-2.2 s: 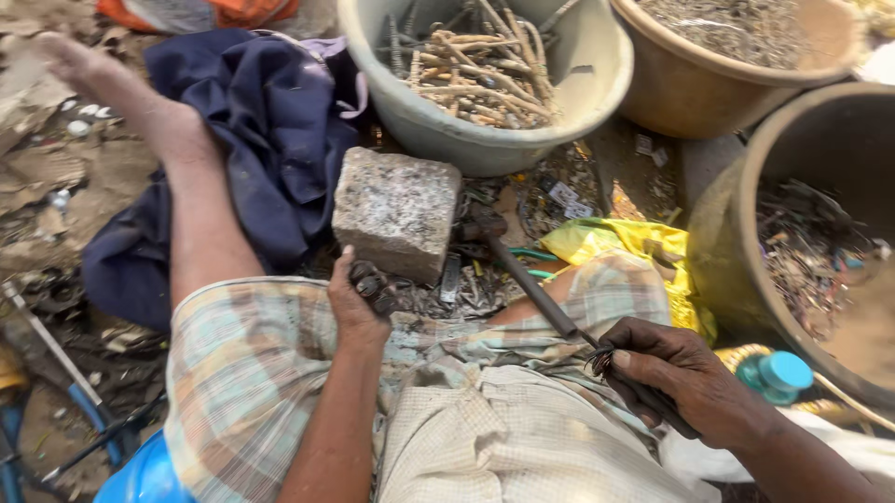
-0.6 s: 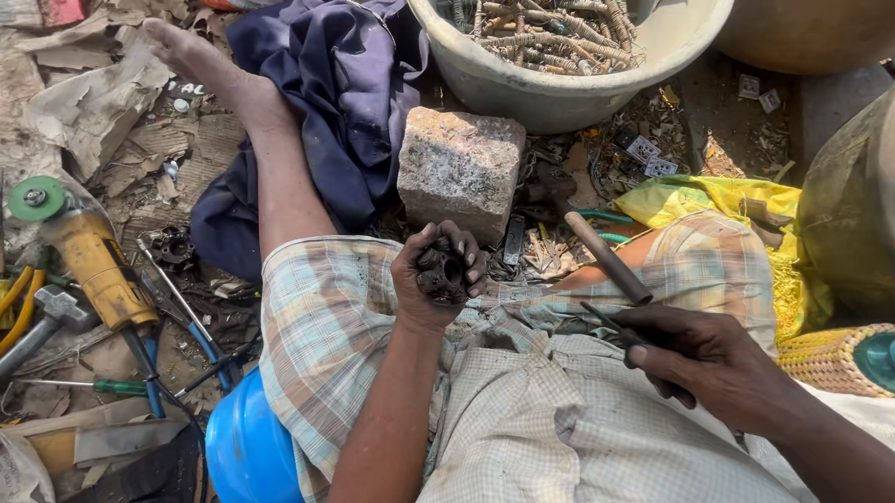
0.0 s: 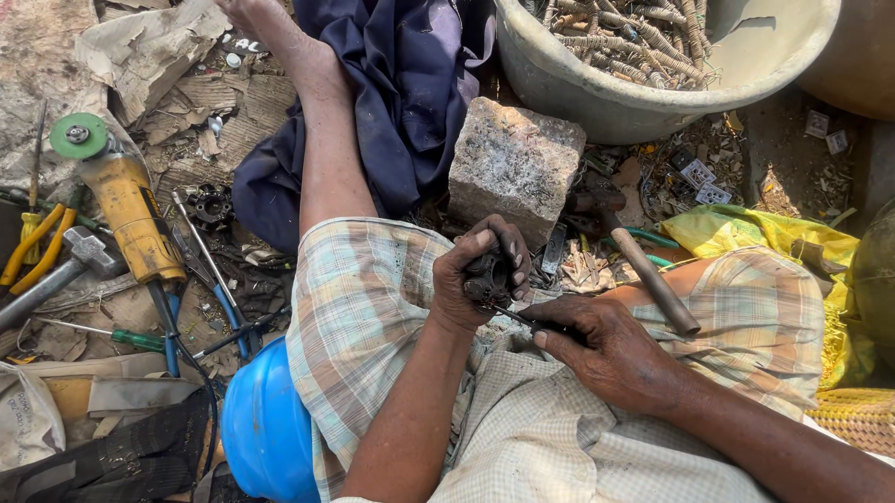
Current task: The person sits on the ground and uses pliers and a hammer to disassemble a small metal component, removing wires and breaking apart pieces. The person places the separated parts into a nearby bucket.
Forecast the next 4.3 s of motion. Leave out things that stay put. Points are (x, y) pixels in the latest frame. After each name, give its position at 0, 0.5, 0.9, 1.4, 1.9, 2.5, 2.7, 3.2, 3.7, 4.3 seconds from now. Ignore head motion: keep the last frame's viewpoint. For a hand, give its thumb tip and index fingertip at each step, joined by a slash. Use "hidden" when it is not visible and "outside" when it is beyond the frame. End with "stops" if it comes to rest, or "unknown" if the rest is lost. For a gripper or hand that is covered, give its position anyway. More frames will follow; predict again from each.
black round motor stator: (488, 278) (491, 286) (498, 289) (490, 285) (501, 291) (517, 297) (514, 299) (510, 297) (509, 297) (519, 303)
thin dark-handled prying tool: (543, 326) (541, 331) (536, 328) (539, 329) (540, 330) (550, 330) (556, 333) stops
left hand: (483, 236)/(503, 251) (490, 248)/(508, 258) (497, 249)/(509, 255) (490, 246)/(502, 255) (507, 253)/(516, 262) (528, 261)/(528, 268) (529, 263)/(531, 270) (521, 261)/(528, 267) (523, 260)/(528, 267) (534, 267)/(536, 273)
right hand: (543, 338)/(525, 312) (537, 346)/(518, 320) (528, 342)/(514, 316) (543, 350)/(528, 316) (549, 351)/(531, 322) (555, 346)/(537, 326) (558, 346)/(544, 324) (556, 348)/(535, 322) (556, 349)/(537, 325) (560, 349)/(546, 331)

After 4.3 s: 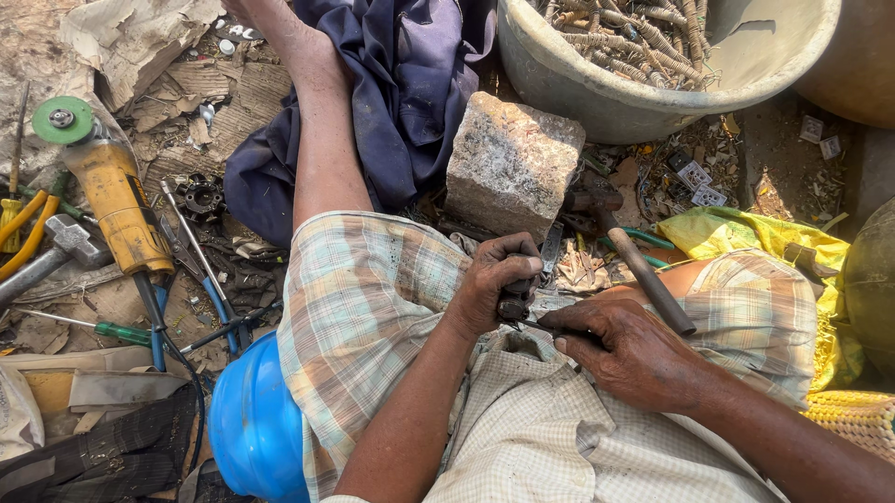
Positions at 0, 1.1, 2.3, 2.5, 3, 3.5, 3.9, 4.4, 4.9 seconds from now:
black round motor stator: (515, 299) (513, 282) (505, 269) (507, 272) (504, 268) (514, 269) (511, 265) (483, 255) (489, 279)
thin dark-handled prying tool: (554, 331) hidden hidden hidden hidden (554, 320) (568, 314) (619, 300) outside
small tuft of copper wire: hidden hidden hidden hidden hidden hidden (532, 269) (586, 251) (797, 436)
left hand: (531, 263)/(532, 270) (514, 245)/(510, 255) (496, 229)/(505, 240) (499, 232)/(507, 239) (490, 231)/(495, 239) (506, 229)/(505, 242) (503, 228)/(500, 242) (474, 220)/(482, 234) (490, 238)/(502, 260)
right hand: (554, 347)/(540, 328) (549, 333)/(542, 310) (529, 304)/(528, 253) (529, 299)/(521, 272) (529, 286)/(523, 273) (532, 279)/(529, 283) (534, 272)/(530, 281) (589, 253)/(589, 269) (811, 444)/(804, 451)

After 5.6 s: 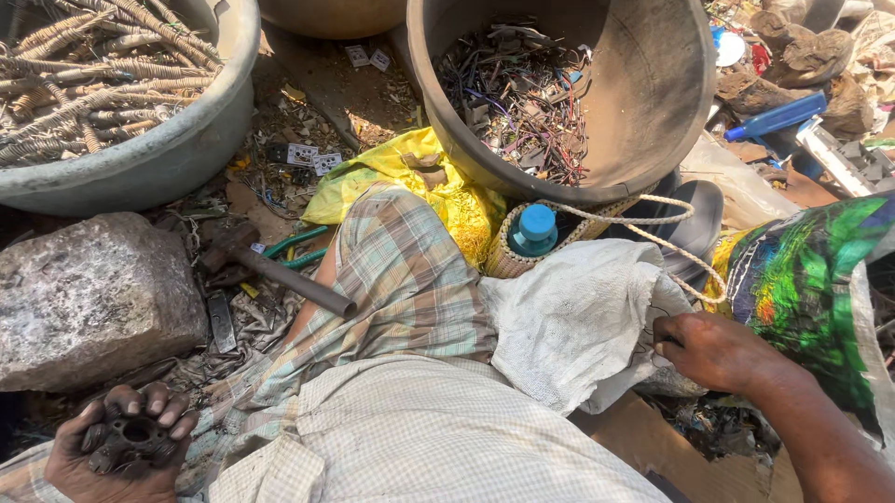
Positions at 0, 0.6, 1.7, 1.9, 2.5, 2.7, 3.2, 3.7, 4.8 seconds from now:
black round motor stator: (129, 442) (114, 447) (79, 439) (81, 435) (90, 426) (91, 427) (117, 422) (124, 437) outside
loose thin wire strands: hidden hidden hidden hidden hidden (212, 353) (501, 317) hidden hidden
white woven sack: (585, 324) (538, 326) (538, 326) (538, 326) (538, 326) (538, 326) (538, 326) (590, 319) (594, 346)
left hand: (90, 413)/(134, 417) (61, 422)/(106, 417) (15, 424)/(57, 417) (17, 421)/(59, 412) (32, 414)/(67, 409) (33, 413)/(68, 409) (63, 405)/(98, 406) (68, 418)/(101, 415) outside/(46, 494)
right hand: (666, 351)/(663, 345) (604, 301)/(601, 287) (283, 406)/(241, 407) (265, 399)/(239, 402) (223, 373)/(212, 370) (217, 353)/(234, 351) (506, 310)/(520, 308) (649, 353)/(657, 346) (614, 333)/(600, 310)

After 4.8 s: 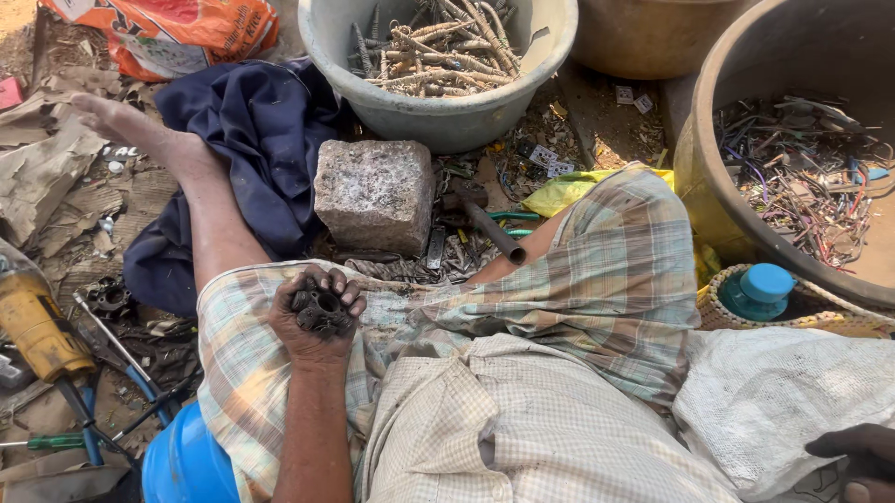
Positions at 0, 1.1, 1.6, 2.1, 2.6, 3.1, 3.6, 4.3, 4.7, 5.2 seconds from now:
black round motor stator: (322, 310) (306, 345) (303, 346) (308, 342) (318, 348) (276, 399) (284, 418) (289, 371) (329, 364) (366, 357)
left hand: (291, 279)/(320, 282) (278, 314)/(306, 320) (276, 315)/(303, 320) (285, 310)/(312, 316) (294, 319)/(318, 326) (253, 365)/(284, 369) (247, 386)/(281, 388) (253, 340)/(285, 341) (304, 324)/(331, 333) (354, 319)/(372, 328)
right hand: (807, 465)/(797, 435) (562, 378)/(553, 341) (518, 343)/(493, 305) (521, 351)/(507, 333) (489, 367)/(471, 339) (449, 342)/(437, 332) (450, 328)/(442, 325) (489, 283)/(474, 281) (487, 287)/(482, 273) (480, 307)/(487, 300)

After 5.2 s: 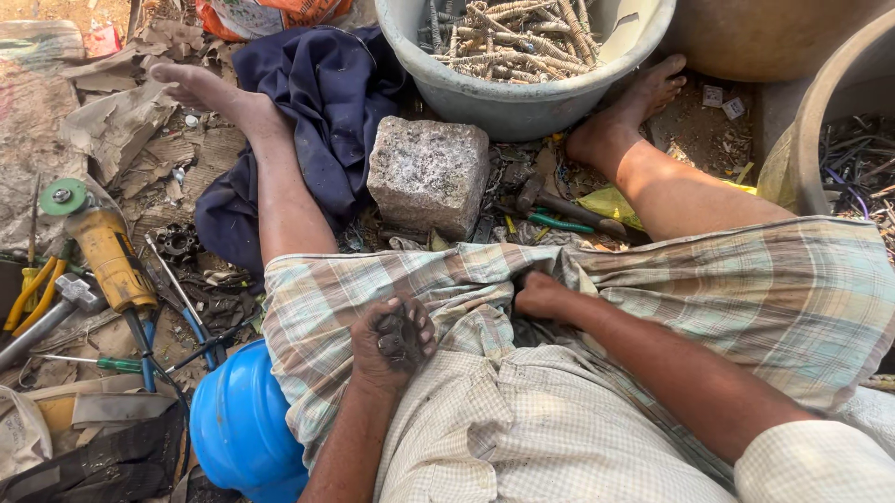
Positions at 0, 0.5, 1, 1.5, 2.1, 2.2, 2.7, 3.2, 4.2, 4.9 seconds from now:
black round motor stator: (397, 340) (393, 341) (397, 339) (398, 340) (398, 338) (397, 338) (401, 337) (396, 332) (365, 315) (412, 243)
thin dark-handled prying tool: hidden (607, 279) (594, 245) hidden hidden hidden hidden hidden hidden (549, 310)
left hand: (391, 301)/(407, 312) (389, 304)/(403, 315) (394, 304)/(406, 315) (393, 304)/(408, 314) (391, 304)/(407, 312) (391, 302)/(400, 308) (394, 303)/(410, 312) (384, 294)/(401, 304) (343, 277)/(363, 283) (401, 216)/(419, 226)
right hand: (514, 305)/(522, 298) (564, 269)/(562, 274) (561, 223)/(553, 228) (537, 202)/(532, 202) (563, 237)/(545, 200) (571, 249)/(558, 230) (571, 327)/(557, 324) (598, 364)/(598, 338) (521, 343)/(495, 324) (547, 327)/(533, 299)

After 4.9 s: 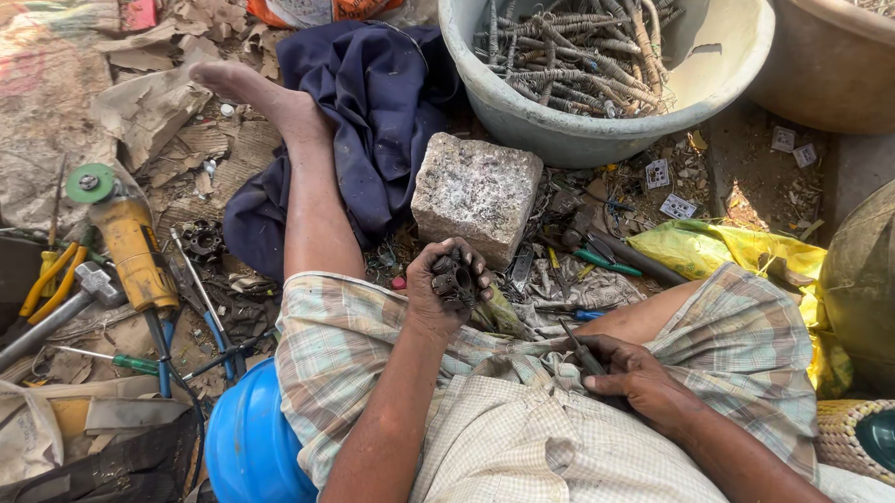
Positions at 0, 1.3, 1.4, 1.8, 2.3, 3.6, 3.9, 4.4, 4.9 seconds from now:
black round motor stator: (453, 279) (461, 285) (460, 284) (460, 285) (455, 279) (469, 277) (482, 280) (497, 286) (494, 285)
thin dark-handled prying tool: (589, 362) (539, 322) (539, 325) (533, 335) (509, 326) (512, 303) (518, 290) (517, 294) (508, 292)
left hand: (445, 249)/(463, 261) (446, 240)/(482, 243) (448, 241)/(482, 244) (447, 244)/(483, 250) (442, 245)/(471, 254) (444, 234)/(477, 253) (456, 236)/(488, 256) (496, 249)/(509, 266) (474, 242)/(503, 266)
right hand: (586, 382)/(571, 346) (531, 335)/(529, 305) (530, 339)/(526, 308) (523, 348)/(521, 317) (501, 342)/(497, 316) (511, 317)/(503, 291) (523, 304)/(517, 284) (522, 306)/(510, 290) (519, 306)/(509, 290)

